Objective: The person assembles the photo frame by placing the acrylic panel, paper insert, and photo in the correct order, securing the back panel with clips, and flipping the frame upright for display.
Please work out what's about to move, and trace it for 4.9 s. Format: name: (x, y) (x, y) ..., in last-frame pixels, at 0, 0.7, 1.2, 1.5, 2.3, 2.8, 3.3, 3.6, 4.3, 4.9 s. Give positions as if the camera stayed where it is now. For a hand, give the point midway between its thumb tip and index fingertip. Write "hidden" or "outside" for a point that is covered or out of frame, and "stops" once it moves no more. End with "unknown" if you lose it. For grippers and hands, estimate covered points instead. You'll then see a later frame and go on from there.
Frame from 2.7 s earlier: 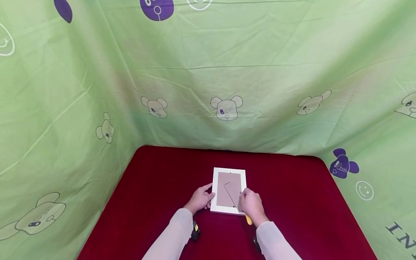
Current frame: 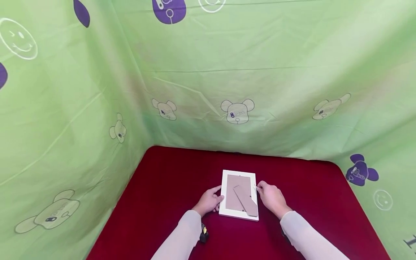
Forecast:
yellow-handled screwdriver: (265, 193) (259, 184) (258, 180) stops
right hand: (263, 190) (253, 181) (250, 177) (249, 176) (248, 178) stops

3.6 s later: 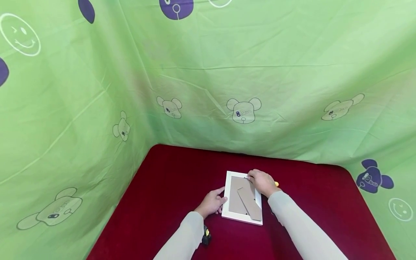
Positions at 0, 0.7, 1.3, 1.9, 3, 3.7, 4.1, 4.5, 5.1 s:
yellow-handled screwdriver: (263, 181) (262, 181) (262, 182) (263, 182) (272, 186) (297, 194) (311, 202) (317, 205) (323, 211)
right hand: (253, 179) (253, 180) (253, 182) (254, 182) (264, 184) (287, 190) (301, 196) (312, 199) (323, 205)

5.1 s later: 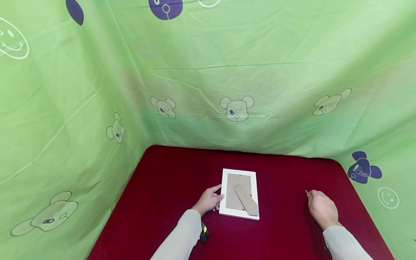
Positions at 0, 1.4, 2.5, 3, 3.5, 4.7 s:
yellow-handled screwdriver: (316, 204) (316, 206) (318, 209) (318, 210) hidden (322, 215)
right hand: (316, 198) (318, 200) (319, 201) (317, 199) (306, 189) (259, 193)

